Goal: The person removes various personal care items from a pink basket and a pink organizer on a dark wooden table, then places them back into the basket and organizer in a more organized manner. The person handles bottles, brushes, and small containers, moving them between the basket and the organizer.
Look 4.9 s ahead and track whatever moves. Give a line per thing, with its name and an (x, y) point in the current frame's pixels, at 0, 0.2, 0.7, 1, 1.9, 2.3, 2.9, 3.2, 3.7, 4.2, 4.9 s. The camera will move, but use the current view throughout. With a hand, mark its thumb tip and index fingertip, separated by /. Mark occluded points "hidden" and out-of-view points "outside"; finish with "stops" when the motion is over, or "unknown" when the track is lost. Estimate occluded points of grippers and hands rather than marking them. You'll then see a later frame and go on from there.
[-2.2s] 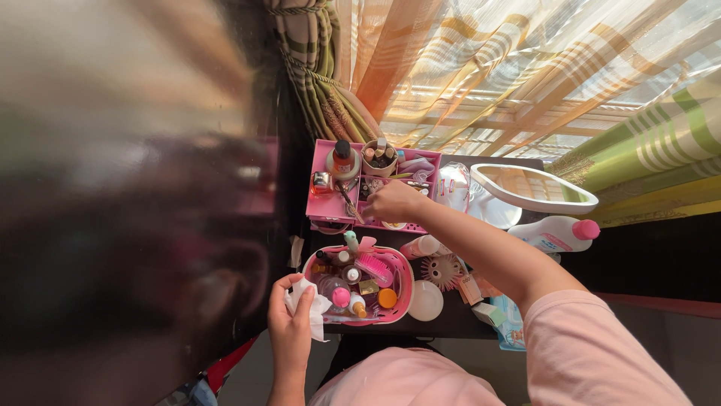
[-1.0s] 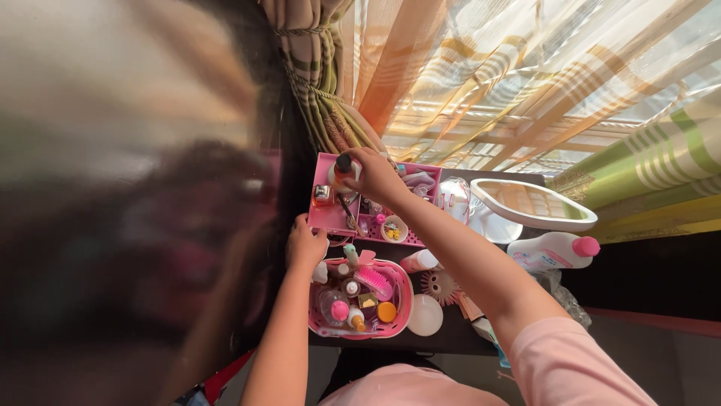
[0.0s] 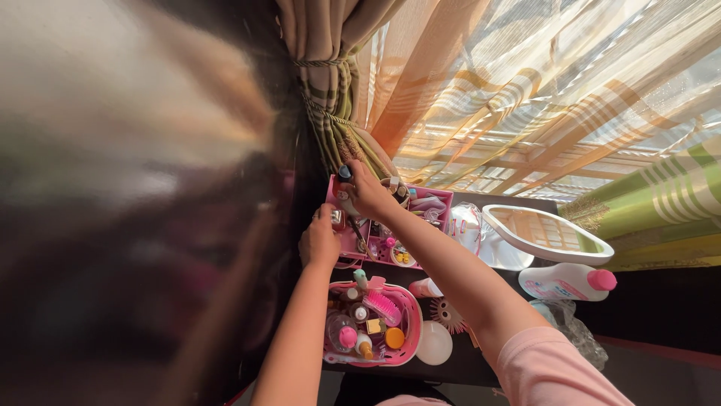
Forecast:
white wet wipe: hidden hidden hidden hidden (324, 283) (326, 292) (331, 291) (339, 280) (333, 295) hidden hidden
small bottle with black cap: (345, 177) (346, 177) (353, 231) (341, 235) (332, 234) stops
left hand: (339, 235)/(334, 211) (340, 238)/(333, 217) (324, 232)/(333, 202) (334, 263)/(314, 220) (340, 246)/(324, 222) (330, 259)/(315, 236) (333, 256)/(318, 246) (334, 245)/(323, 241) (324, 258)/(319, 253) (331, 257)/(335, 260) (332, 266)/(340, 258)
right hand: (340, 183)/(344, 165) (340, 182)/(345, 164) (359, 238)/(352, 218) (347, 244)/(337, 223) (365, 243)/(362, 229) (361, 241)/(362, 231) (369, 239)/(368, 233) (388, 248)/(388, 242) (382, 251)/(380, 246) (361, 287)/(352, 268) (373, 296)/(363, 281)

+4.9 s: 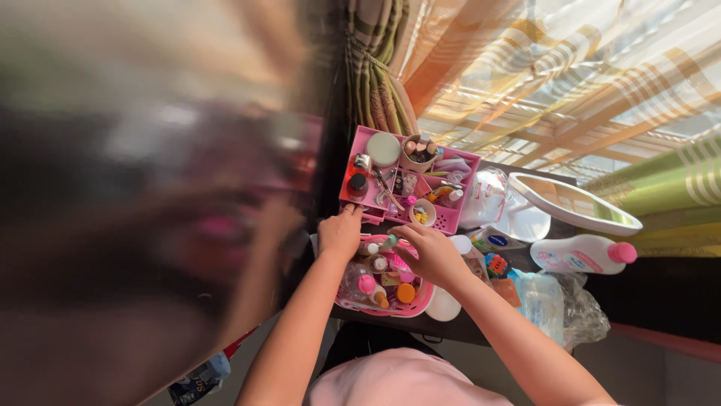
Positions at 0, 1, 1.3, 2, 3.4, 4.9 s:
pink oval basket of toiletries: (382, 279) (382, 275) (382, 261) (384, 256) (377, 259) (377, 259)
pink spiky scalp brush: (462, 273) (462, 273) (462, 273) (462, 273) (465, 273) (492, 267)
left hand: (352, 220)/(360, 213) (330, 249)/(328, 253) (334, 231)/(332, 231) (339, 223)/(344, 198) (407, 232)/(402, 230) (450, 265)/(456, 265)
right hand: (398, 248)/(390, 233) (437, 284)/(439, 295) (434, 277)/(440, 287) (425, 277)/(434, 274) (444, 312)/(445, 274) (512, 280)/(509, 270)

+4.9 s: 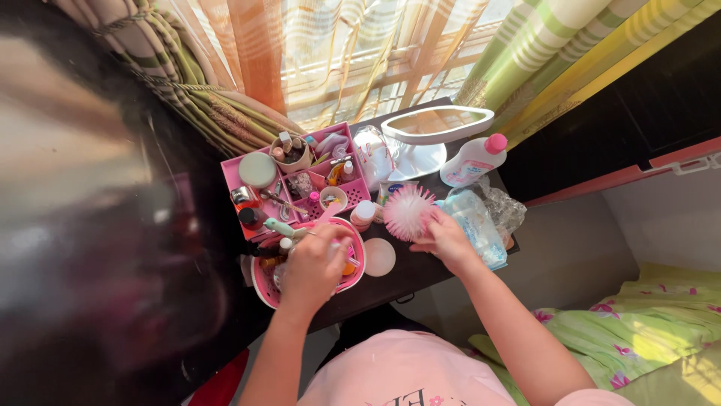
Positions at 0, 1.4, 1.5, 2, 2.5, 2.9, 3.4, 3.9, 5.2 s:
white wet wipe: (295, 262) (357, 298) (365, 299) (396, 337) (405, 356) (410, 336) (413, 330) (410, 326) (410, 337)
pink spiky scalp brush: (409, 212) (382, 269) (389, 268) (441, 305) (410, 315) (405, 305) (408, 302) (414, 299) (409, 306)
left hand: (345, 240)/(351, 238) (383, 261)/(367, 250) (386, 260)/(370, 249) (428, 318)/(430, 307) (409, 321)/(403, 318) (401, 303)/(394, 308) (407, 303)/(398, 306) (398, 297)/(385, 302) (400, 308)/(398, 299)
right hand: (424, 216)/(419, 209) (372, 293)/(375, 262) (390, 280)/(386, 273) (442, 299)/(441, 303) (414, 315)/(412, 313) (411, 305)/(411, 298) (414, 293)/(417, 301) (423, 295)/(423, 298) (410, 305)/(413, 303)

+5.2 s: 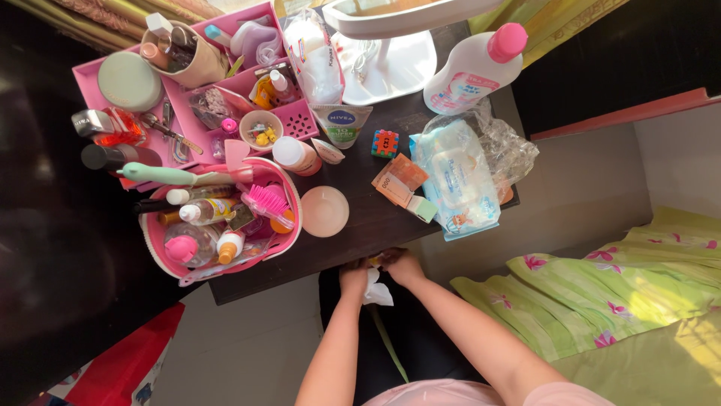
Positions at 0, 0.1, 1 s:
white wet wipe: (377, 291) (379, 292) (364, 298)
pink spiky scalp brush: (376, 261) (378, 261) (360, 267)
left hand: (370, 259)/(369, 249) (371, 260)/(370, 251) (360, 265)/(357, 263)
right hand: (377, 261)/(381, 257) (382, 258)/(388, 255) (365, 255)/(366, 266)

